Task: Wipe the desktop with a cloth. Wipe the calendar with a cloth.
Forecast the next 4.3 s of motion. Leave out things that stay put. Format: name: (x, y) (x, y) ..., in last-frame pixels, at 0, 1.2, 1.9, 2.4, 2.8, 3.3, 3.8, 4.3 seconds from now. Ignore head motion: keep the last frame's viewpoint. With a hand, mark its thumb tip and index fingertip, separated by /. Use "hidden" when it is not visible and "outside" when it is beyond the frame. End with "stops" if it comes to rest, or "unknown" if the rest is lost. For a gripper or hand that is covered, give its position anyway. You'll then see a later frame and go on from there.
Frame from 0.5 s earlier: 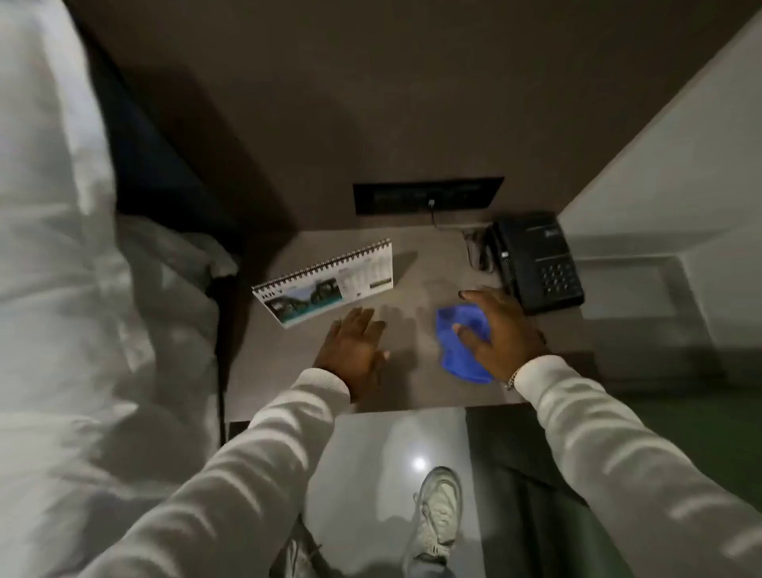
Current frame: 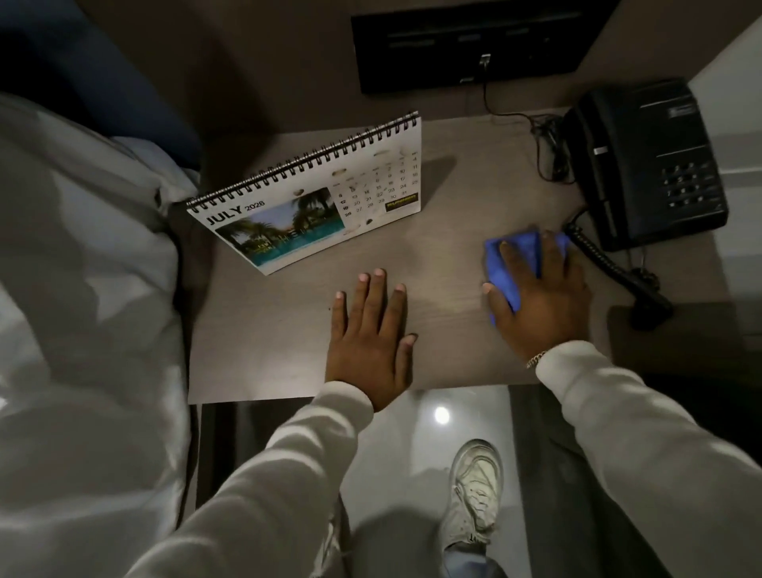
blue cloth: (519, 268) (330, 251) (317, 227) (292, 242) (338, 213) (351, 215) (365, 220) (344, 236)
spiral-bound desk calendar: (319, 200) (309, 210) (307, 206) (306, 209) (304, 208) (307, 212) stops
left hand: (408, 335)/(395, 291) (262, 246)/(309, 145) (260, 246)/(308, 144) (261, 252)/(310, 146) (261, 254)/(309, 145) (263, 256)/(314, 151) stops
right hand: (492, 285)/(510, 244) (335, 255)/(339, 212) (314, 226)/(328, 190) (287, 241)/(296, 204) (333, 203)/(363, 169) (344, 201)/(379, 173) (361, 206)/(397, 179) (340, 228)/(368, 202)

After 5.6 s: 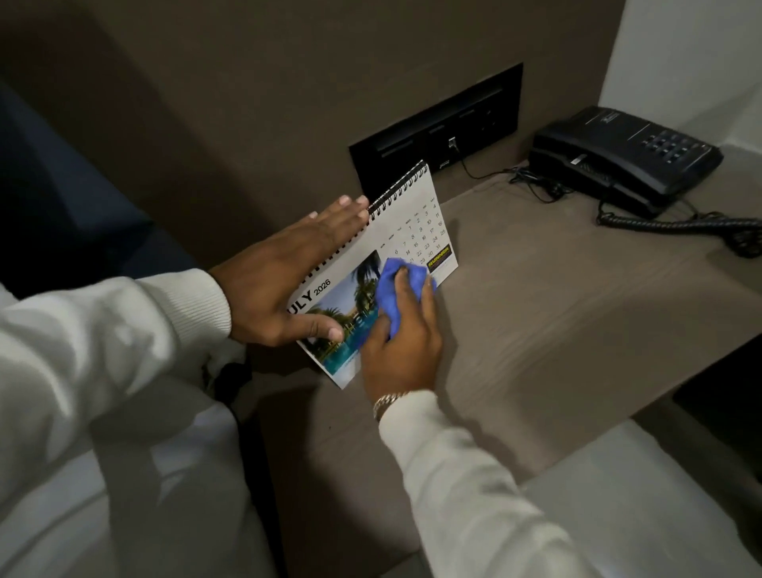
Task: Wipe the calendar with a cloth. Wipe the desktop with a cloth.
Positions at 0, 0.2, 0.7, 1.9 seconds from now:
blue cloth: (401, 290) (355, 346) (407, 361) (616, 246)
spiral-bound desk calendar: (370, 275) (374, 259) (381, 240) (366, 206)
left hand: (348, 329)/(361, 213) (351, 331)/(361, 215) (360, 267)/(336, 189) (240, 202)/(279, 226)
right hand: (385, 316)/(400, 269) (337, 380)/(350, 327) (414, 414)/(378, 369) (424, 101)/(438, 154)

